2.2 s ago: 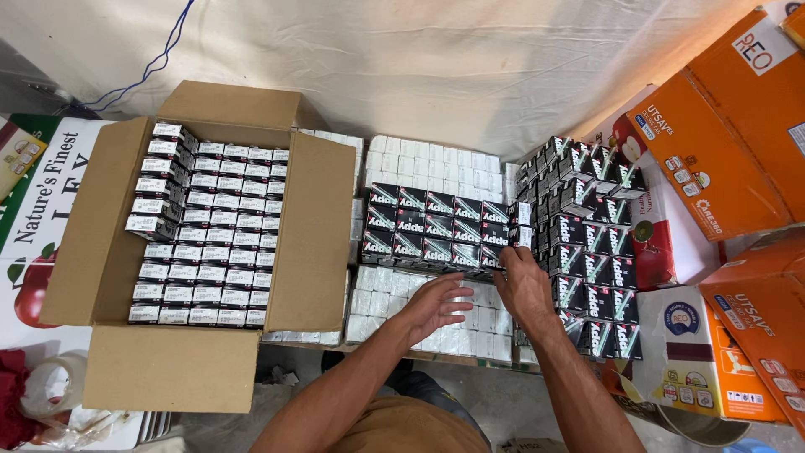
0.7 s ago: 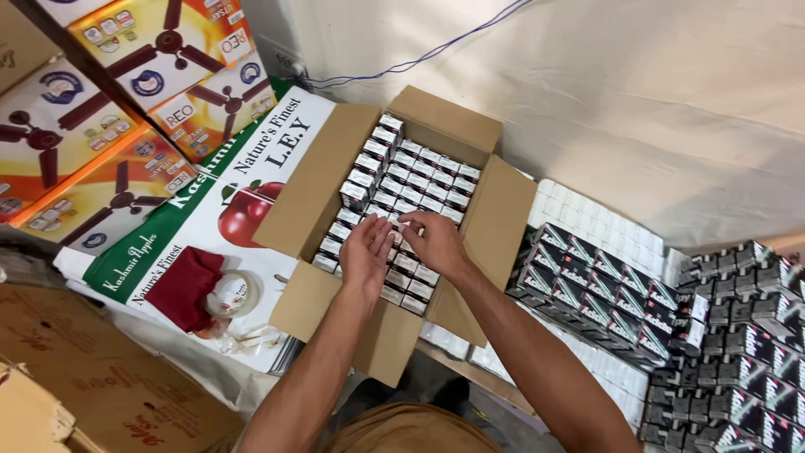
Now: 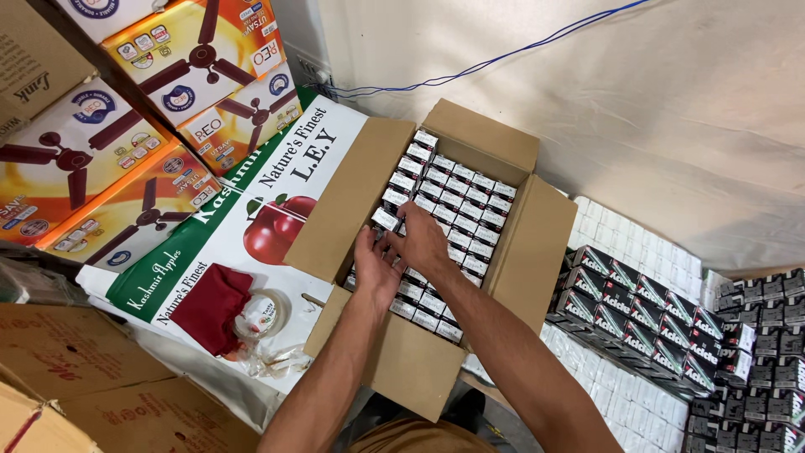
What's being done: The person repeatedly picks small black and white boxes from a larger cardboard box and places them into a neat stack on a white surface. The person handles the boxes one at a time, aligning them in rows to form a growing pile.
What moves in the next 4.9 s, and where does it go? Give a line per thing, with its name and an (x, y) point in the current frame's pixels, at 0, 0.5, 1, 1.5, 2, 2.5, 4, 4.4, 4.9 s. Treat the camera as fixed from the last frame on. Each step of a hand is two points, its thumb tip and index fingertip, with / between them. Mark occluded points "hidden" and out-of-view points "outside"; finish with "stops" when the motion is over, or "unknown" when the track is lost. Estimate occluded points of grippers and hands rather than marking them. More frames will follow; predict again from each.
small black and white box: (386, 220) (438, 233) (560, 282) (713, 383) (742, 399) (733, 392) (727, 390) stops
left hand: (368, 228)/(376, 229) (425, 221)/(430, 234) (567, 284)/(532, 264) (692, 369)/(675, 365) (694, 396)/(698, 415) (689, 395)/(697, 415) (681, 407)/(682, 411) (700, 418)/(692, 417) (679, 404)/(670, 402)
right hand: (388, 233)/(400, 217) (450, 242)/(451, 218) (571, 315)/(584, 264) (725, 408)/(737, 374) (771, 431)/(767, 394) (756, 423)/(750, 390) (760, 422)/(760, 412) (744, 419)/(758, 404) (754, 423)/(758, 407)

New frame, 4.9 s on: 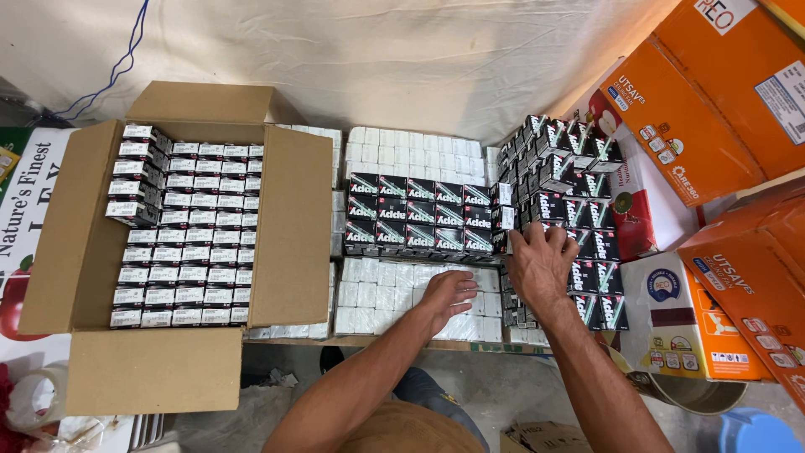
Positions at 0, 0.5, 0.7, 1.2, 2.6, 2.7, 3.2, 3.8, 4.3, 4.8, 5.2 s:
small black and white box: (128, 211) (128, 211) (128, 211) (128, 211) (160, 226) (168, 215) (333, 203) (365, 180) stops
left hand: (468, 273)/(470, 273) (458, 270)/(467, 268) (434, 258)/(446, 252) (268, 243)/(278, 237) (133, 221)/(149, 229) (163, 221)/(167, 229) (301, 205)/(311, 198) (314, 165)/(340, 173) (302, 164)/(331, 169) (227, 179)/(243, 167) (100, 214)/(117, 208)
right hand: (518, 260)/(516, 246) (519, 245)/(515, 231) (466, 238)/(465, 227) (286, 239)/(277, 228) (156, 244)/(140, 220) (169, 247)/(156, 223) (324, 223)/(318, 179) (368, 193)/(364, 161) (363, 186)/(356, 153) (260, 183)/(256, 162) (154, 200)/(150, 183)

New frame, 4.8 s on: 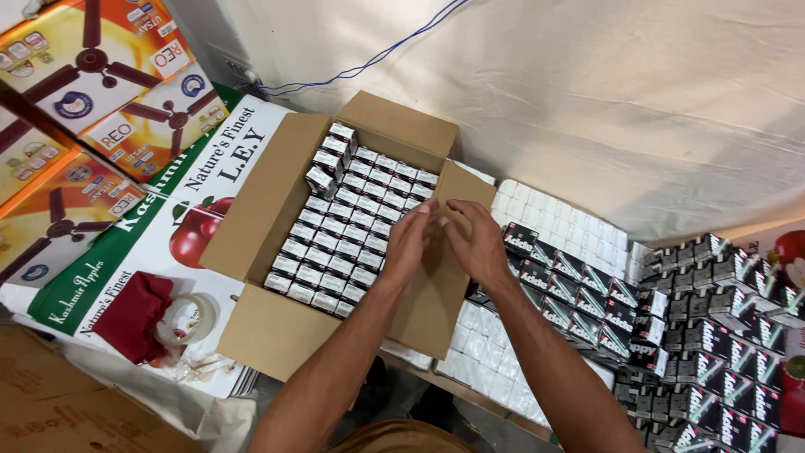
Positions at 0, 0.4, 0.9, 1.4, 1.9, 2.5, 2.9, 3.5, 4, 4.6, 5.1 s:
small black and white box: (321, 181) (321, 181) (322, 182) (356, 197) (456, 254) (514, 262) (510, 259) (510, 259) (514, 259) stops
left hand: (426, 208)/(434, 198) (313, 200)/(316, 195) (289, 187)/(313, 191) (337, 186)/(351, 200) (440, 235)/(455, 246) (476, 238)/(483, 238) (486, 237)/(493, 239) (490, 236)/(498, 240) (501, 230)/(504, 233) (491, 232)/(497, 231) (379, 229)/(390, 227)
right hand: (447, 218)/(448, 199) (348, 199)/(348, 183) (321, 197)/(330, 180) (347, 217)/(346, 195) (448, 266)/(461, 232) (520, 284)/(527, 256) (510, 279)/(518, 250) (508, 277)/(518, 249) (511, 269)/(540, 232) (511, 266)/(538, 230) (428, 232)/(428, 215)

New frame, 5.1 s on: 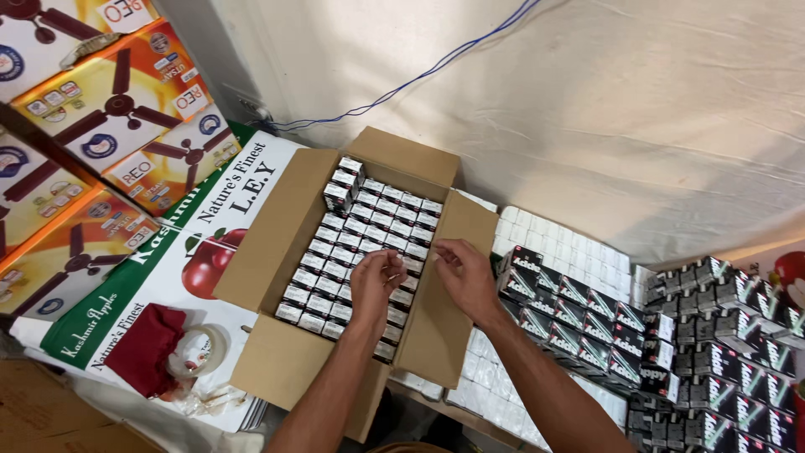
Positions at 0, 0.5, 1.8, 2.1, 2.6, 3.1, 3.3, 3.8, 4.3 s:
small black and white box: (337, 196) (335, 196) (484, 299) (564, 296) (553, 271) stops
left hand: (387, 257)/(397, 254) (320, 213)/(328, 211) (471, 277)/(490, 276) (503, 287)/(508, 285) (532, 250)/(514, 243) (522, 252)/(513, 245) (520, 254)/(512, 248) (444, 258)/(447, 244) (346, 245)/(347, 234)
right hand: (435, 260)/(434, 243) (343, 208)/(344, 186) (478, 318)/(489, 282) (554, 320)/(571, 285) (554, 284)/(560, 255) (556, 286)/(563, 251) (570, 282)/(576, 248) (508, 271)/(507, 250) (365, 263)/(359, 231)

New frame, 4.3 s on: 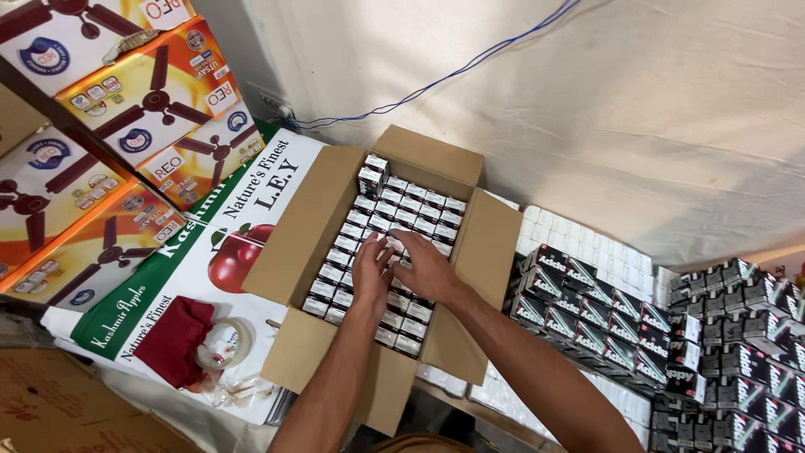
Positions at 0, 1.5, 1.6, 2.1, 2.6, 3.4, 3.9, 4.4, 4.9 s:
small black and white box: (370, 179) (412, 243) (430, 256) (548, 298) (581, 297) stops
left hand: (377, 243)/(376, 232) (400, 242)/(405, 243) (418, 251)/(425, 250) (509, 297)/(512, 286) (541, 283)/(540, 271) (545, 276)/(551, 272) (532, 271)/(536, 265) (470, 255)/(478, 251) (388, 229)/(392, 223)
right hand: (397, 260)/(390, 229) (412, 263)/(417, 230) (427, 274)/(438, 242) (545, 319)/(562, 288) (591, 319)/(604, 292) (585, 311)/(597, 286) (588, 297)/(598, 275) (508, 274)/(510, 253) (407, 236)/(408, 216)

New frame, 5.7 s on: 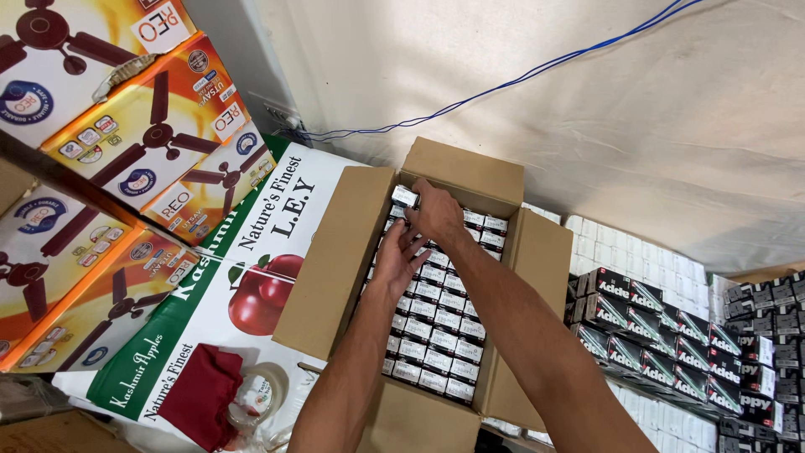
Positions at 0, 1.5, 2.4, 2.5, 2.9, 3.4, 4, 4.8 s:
small black and white box: (405, 199) (614, 386) (670, 307) (672, 308) (686, 309) hidden hidden (687, 321)
left hand: (402, 219)/(405, 218) (595, 375)/(610, 387) (680, 352)/(671, 312) (682, 353)/(669, 314) (676, 352)/(668, 312) (660, 341)/(629, 281) (647, 338)/(611, 281) (607, 325)/(611, 297)
right hand: (407, 207)/(415, 189) (629, 423)/(635, 379) (676, 328)/(683, 292) (676, 330)/(682, 294) (694, 297)/(673, 279) (630, 272)/(612, 258) (611, 282)/(598, 263) (666, 273)/(657, 266)

